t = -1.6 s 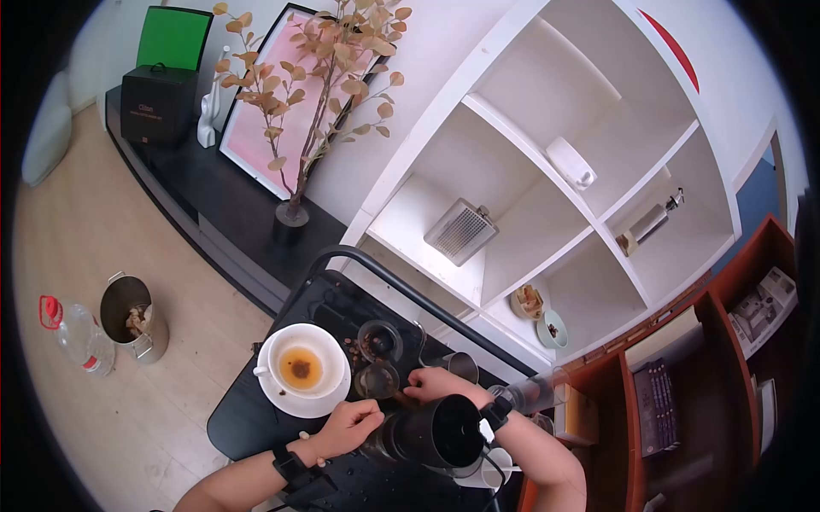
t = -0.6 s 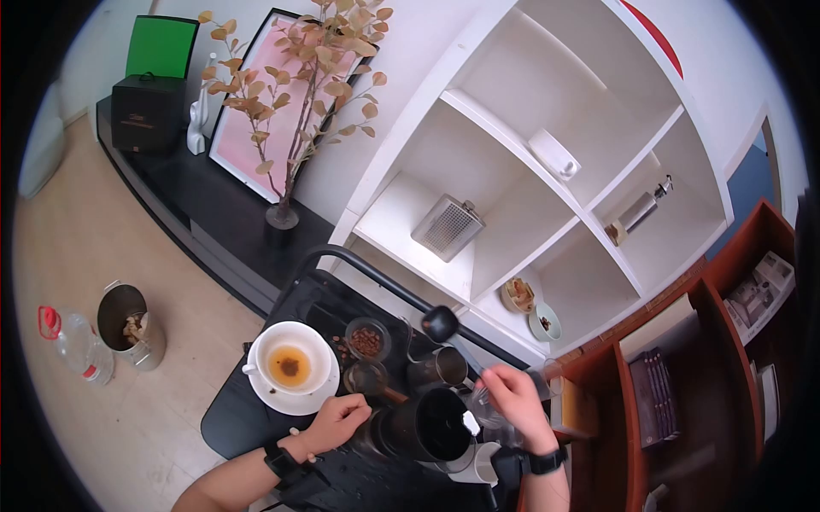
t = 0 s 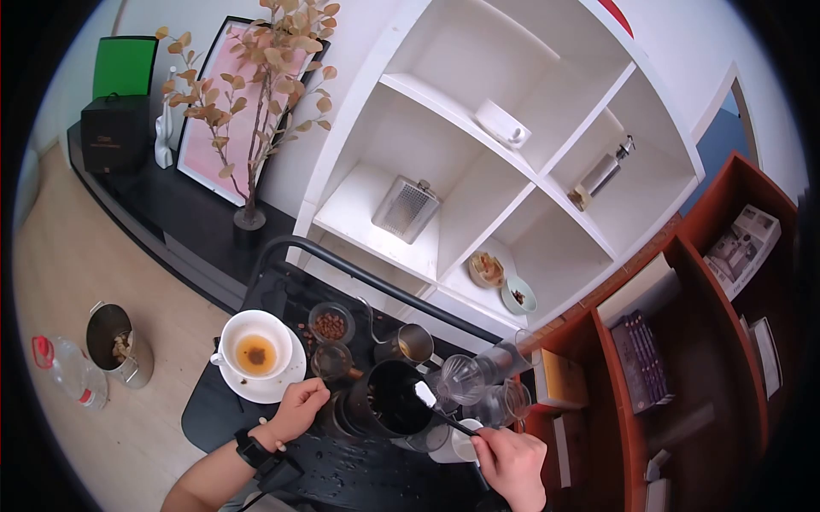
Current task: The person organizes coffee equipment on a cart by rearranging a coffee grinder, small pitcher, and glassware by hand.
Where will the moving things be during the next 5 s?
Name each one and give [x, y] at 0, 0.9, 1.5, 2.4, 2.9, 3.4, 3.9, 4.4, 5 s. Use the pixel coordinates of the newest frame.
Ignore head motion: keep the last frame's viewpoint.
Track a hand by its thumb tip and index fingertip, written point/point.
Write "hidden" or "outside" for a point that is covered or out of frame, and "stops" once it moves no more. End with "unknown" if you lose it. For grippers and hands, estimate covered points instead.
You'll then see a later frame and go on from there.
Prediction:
black coffee scoop: [410, 401] [333, 322] stops
left hand: [328, 393]/[320, 404] [333, 396]/[328, 405] [325, 392]/[320, 405] [323, 392]/[317, 405] [345, 415]/[335, 392] [376, 438]/[362, 371] [379, 435]/[362, 374] [378, 433]/[360, 372] [362, 445]/[349, 382]
right hand: [475, 439]/[481, 437] [405, 349]/[401, 345] [494, 453]/[488, 444] [479, 437]/[473, 434] [413, 408]/[420, 377] [393, 384]/[422, 389] [400, 369]/[421, 389] [392, 373]/[419, 386] [374, 431]/[413, 357]

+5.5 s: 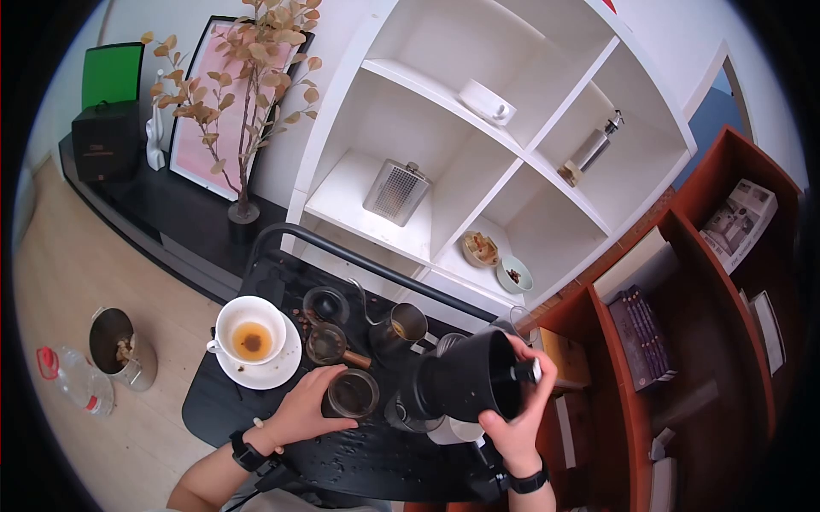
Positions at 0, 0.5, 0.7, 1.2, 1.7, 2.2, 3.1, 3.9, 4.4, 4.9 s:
black coffee grinder body: [468, 379] [497, 466] [494, 468] [479, 471] [454, 475] [464, 476] [484, 489] [425, 458] [365, 389] [354, 380]
glass coffee grounds jar: [351, 394] [351, 396] [350, 407] [324, 438] [305, 441] [304, 436] [426, 379] [335, 415] [322, 402] hidden
left hand: [357, 425]/[344, 369] [360, 428]/[345, 369] [357, 438]/[346, 376] [331, 469]/[320, 405] [321, 475]/[298, 408] [317, 473]/[293, 404] [412, 395]/[453, 399] [344, 448]/[327, 387] [345, 431]/[333, 375] [347, 431]/[331, 370]
right hand: [471, 413]/[525, 348] [484, 508]/[554, 449] [475, 508]/[547, 457] [463, 505]/[523, 456] [434, 504]/[484, 459] [443, 504]/[497, 460] outside/[520, 474] [414, 483]/[463, 440] [343, 422]/[387, 360] [394, 393]/[418, 335]

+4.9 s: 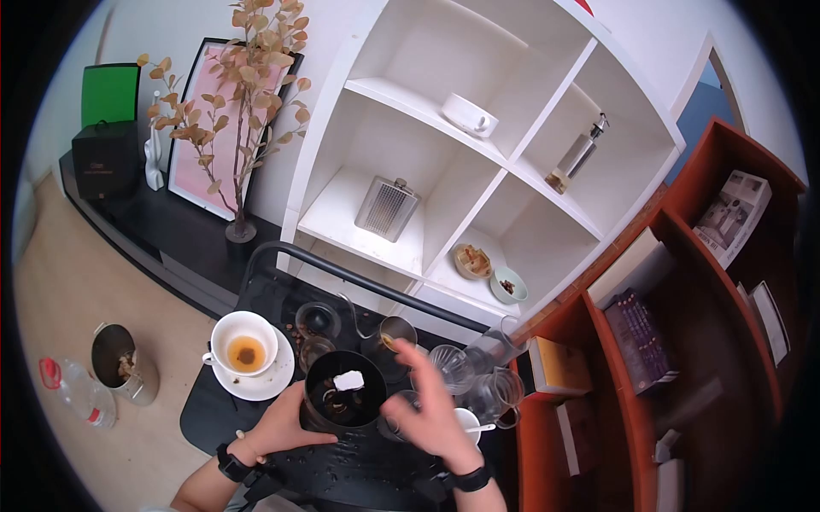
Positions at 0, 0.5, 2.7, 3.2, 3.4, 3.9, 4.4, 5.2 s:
small metal gooseneck pitcher: [393, 338] [394, 340] [485, 409] [502, 407] [503, 411] [486, 410] [507, 416] [424, 345]
right hand: [377, 401]/[399, 344] [413, 350]/[417, 338] [487, 438]/[510, 390] [500, 439]/[532, 395] [500, 442]/[531, 395] [489, 440]/[514, 393] [501, 444]/[532, 396] [413, 351]/[452, 329]

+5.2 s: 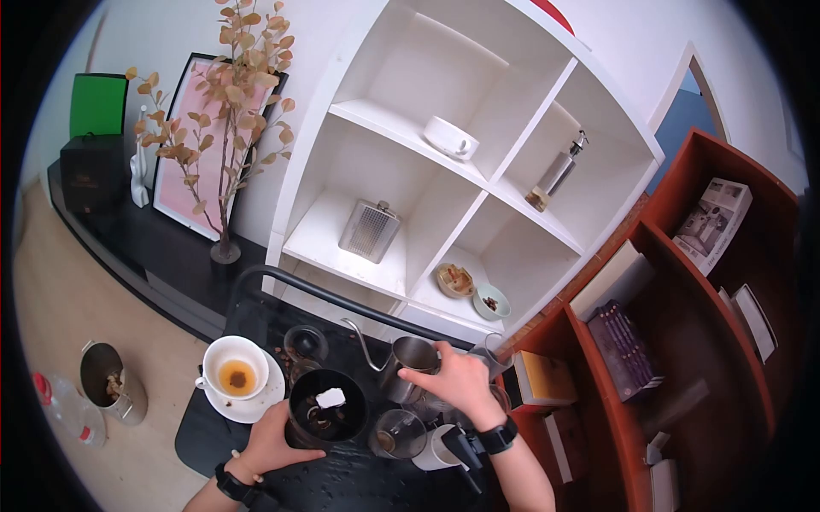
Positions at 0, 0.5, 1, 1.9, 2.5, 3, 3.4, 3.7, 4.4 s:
black coffee grinder body: [327, 407] [327, 407] [327, 407] [331, 421] [342, 439] stops
small metal gooseneck pitcher: [411, 366] [378, 364] stops
right hand: [401, 373]/[438, 349] [369, 369]/[404, 357] [406, 379]/[417, 361] [522, 484]/[507, 500] [514, 477]/[498, 496] [510, 477]/[496, 496] stops

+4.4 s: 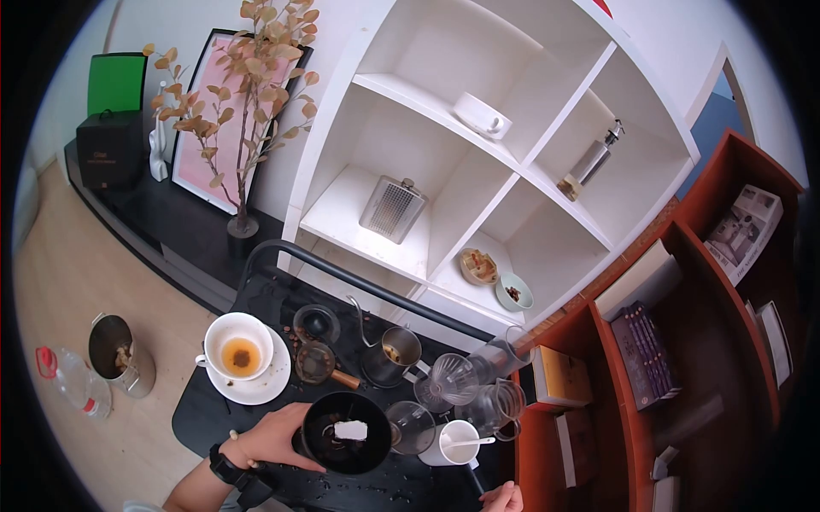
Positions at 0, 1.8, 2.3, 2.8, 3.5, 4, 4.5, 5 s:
black coffee grinder body: [346, 433] [344, 433] [343, 433] [339, 432] [334, 428] [333, 427] [351, 432] [470, 471]
left hand: [326, 472]/[328, 410] [326, 471]/[328, 409] [328, 473]/[330, 409] [326, 471]/[327, 414] [330, 472]/[325, 415] [331, 469]/[325, 412] [332, 469]/[327, 407] [329, 487]/[342, 432]
right hand: [511, 480]/[493, 500] [513, 479]/[494, 499] [513, 474]/[496, 494] [326, 438]/[338, 417] [325, 412]/[359, 418] [324, 409]/[354, 419] [332, 467]/[384, 404] [508, 442]/[531, 481]

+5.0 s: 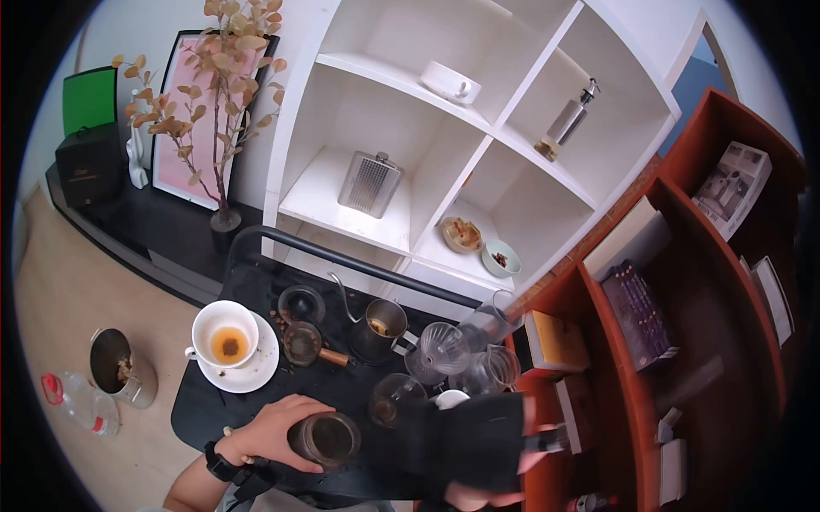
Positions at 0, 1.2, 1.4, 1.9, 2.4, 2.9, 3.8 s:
black coffee grinder body: [464, 442] [372, 420] [340, 402] [327, 396] [331, 396] [333, 397] hidden
glass coffee grounds jar: [325, 439] [305, 411] [289, 411] [288, 412] [287, 413] [287, 412] hidden
small metal gooseneck pitcher: [379, 326] [379, 326] [379, 326] [379, 326] [380, 327] [380, 328] [495, 403]
left hand: [324, 469]/[332, 411] [325, 447]/[306, 384] [319, 442]/[300, 383] stops
right hand: [502, 409]/[528, 450] [341, 469]/[411, 412] [313, 444]/[368, 391] [331, 442]/[371, 379] [409, 335]/[410, 320] [400, 340]/[403, 317] [534, 402]/[523, 376]

